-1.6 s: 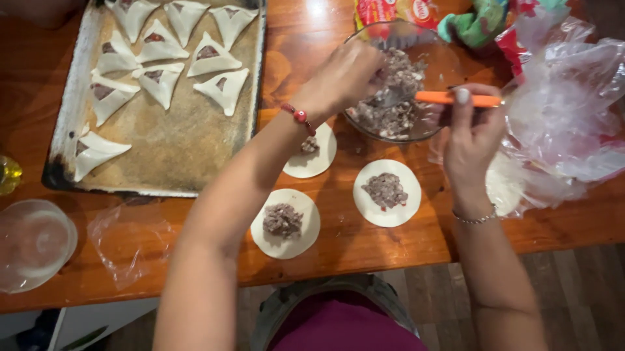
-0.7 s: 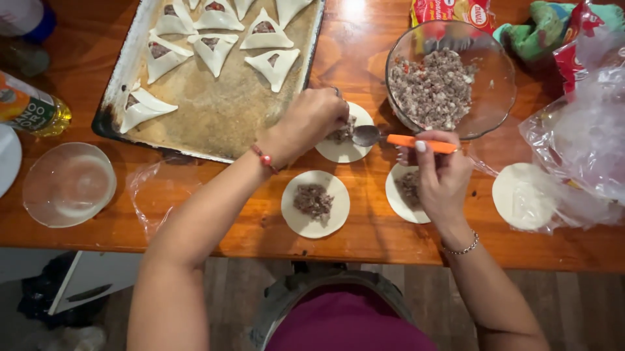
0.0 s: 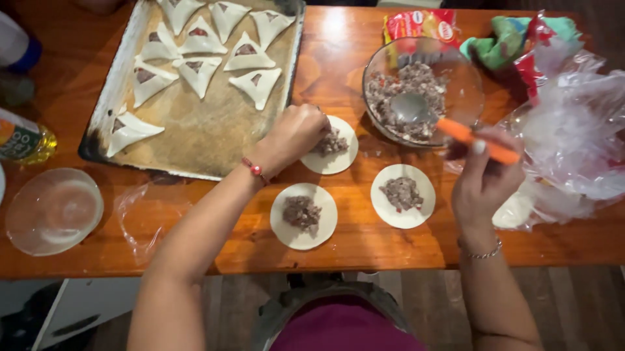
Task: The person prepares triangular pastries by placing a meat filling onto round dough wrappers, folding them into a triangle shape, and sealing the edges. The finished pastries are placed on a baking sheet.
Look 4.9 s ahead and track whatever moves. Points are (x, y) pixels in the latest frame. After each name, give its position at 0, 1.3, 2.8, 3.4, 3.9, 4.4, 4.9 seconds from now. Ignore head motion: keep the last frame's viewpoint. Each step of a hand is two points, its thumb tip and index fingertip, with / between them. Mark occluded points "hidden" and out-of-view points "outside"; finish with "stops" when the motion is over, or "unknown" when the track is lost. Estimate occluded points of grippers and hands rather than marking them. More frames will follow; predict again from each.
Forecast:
metal spoon with orange handle: (455, 130) (421, 110) (377, 233) (434, 145) stops
left hand: (318, 127)/(312, 132) (389, 68)/(384, 74) (283, 224)/(282, 209) (300, 216)/(293, 201) (316, 228)/(305, 199) (179, 230)/(172, 222) (75, 239)/(61, 228)
right hand: (482, 143)/(479, 133) (436, 110)/(432, 107) (396, 251)/(396, 243) (438, 148)/(450, 144) (445, 222)/(454, 210) (207, 235)/(190, 221) (63, 240)/(68, 219)

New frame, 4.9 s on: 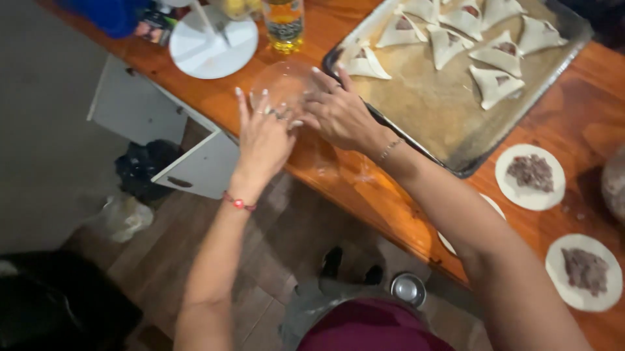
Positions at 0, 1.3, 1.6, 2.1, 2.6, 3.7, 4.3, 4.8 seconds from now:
left hand: (304, 125)/(298, 110) (489, 247)/(499, 195) (494, 257)/(495, 191) (474, 303)/(481, 248) (471, 215)/(475, 187) (467, 200)/(469, 189) (468, 208)/(469, 198) (474, 202)/(471, 190)
right hand: (298, 120)/(303, 106) (521, 232)/(530, 205) (518, 244)/(524, 209) (498, 288)/(497, 261) (526, 236)/(529, 202) (503, 214)/(506, 207) (512, 223)/(516, 218) (512, 222)/(515, 222)

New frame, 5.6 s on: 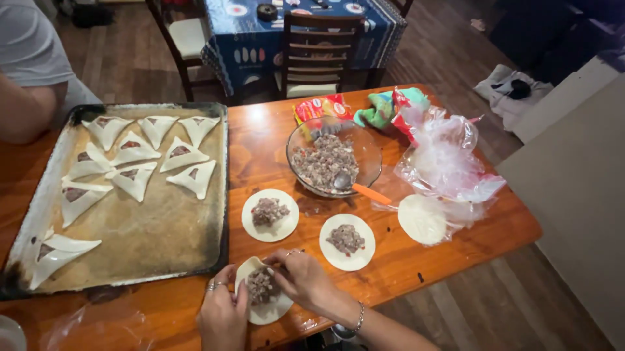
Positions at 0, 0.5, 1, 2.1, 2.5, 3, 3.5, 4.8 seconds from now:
dough wrapper with meat filling: (263, 290) (255, 291) (252, 291) (249, 294) (244, 298) (246, 297) (251, 295) (259, 296)
left hand: (244, 283)/(233, 267) (239, 303)/(220, 274) (236, 308)/(221, 279) (252, 300)/(243, 286) (231, 309)/(220, 285) (230, 307)/(219, 278) (232, 298)/(222, 263) (237, 292)/(220, 260)
right hand: (275, 274)/(267, 263) (262, 277)/(249, 261) (256, 277)/(243, 260) (246, 282)/(235, 267) (243, 292)/(233, 265) (253, 313)/(243, 282) (260, 318)/(250, 284) (275, 305)/(263, 276)

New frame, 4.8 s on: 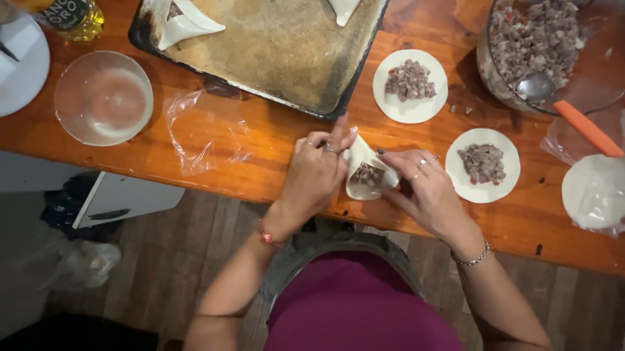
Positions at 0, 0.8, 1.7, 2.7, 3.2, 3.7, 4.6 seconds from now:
dough wrapper with meat filling: (368, 173) (362, 165) (359, 159) (364, 166) (364, 164) stops
left hand: (347, 156)/(346, 113) (362, 184)/(345, 157) (345, 166)/(343, 163) (353, 198)/(342, 177) (357, 183)/(350, 176) (348, 172)/(349, 175) (350, 181)/(329, 169)
right hand: (378, 190)/(382, 155) (373, 170)/(382, 155) (376, 167)/(384, 155) (406, 188)/(396, 167) (397, 190)/(382, 188) (382, 187)/(387, 169) (390, 169)/(396, 159)

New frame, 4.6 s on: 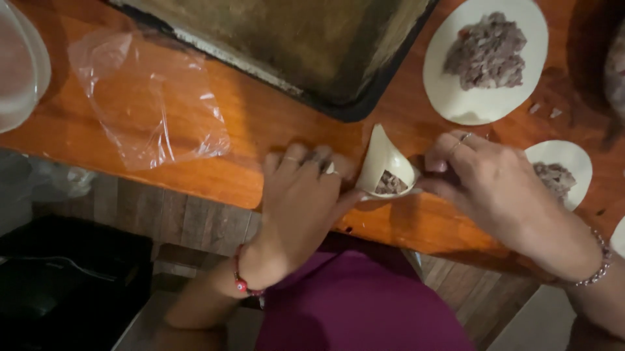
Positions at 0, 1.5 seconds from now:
left hand: (365, 197)/(339, 178) (366, 197)/(357, 166)
right hand: (421, 184)/(433, 171) (432, 163)/(413, 147)

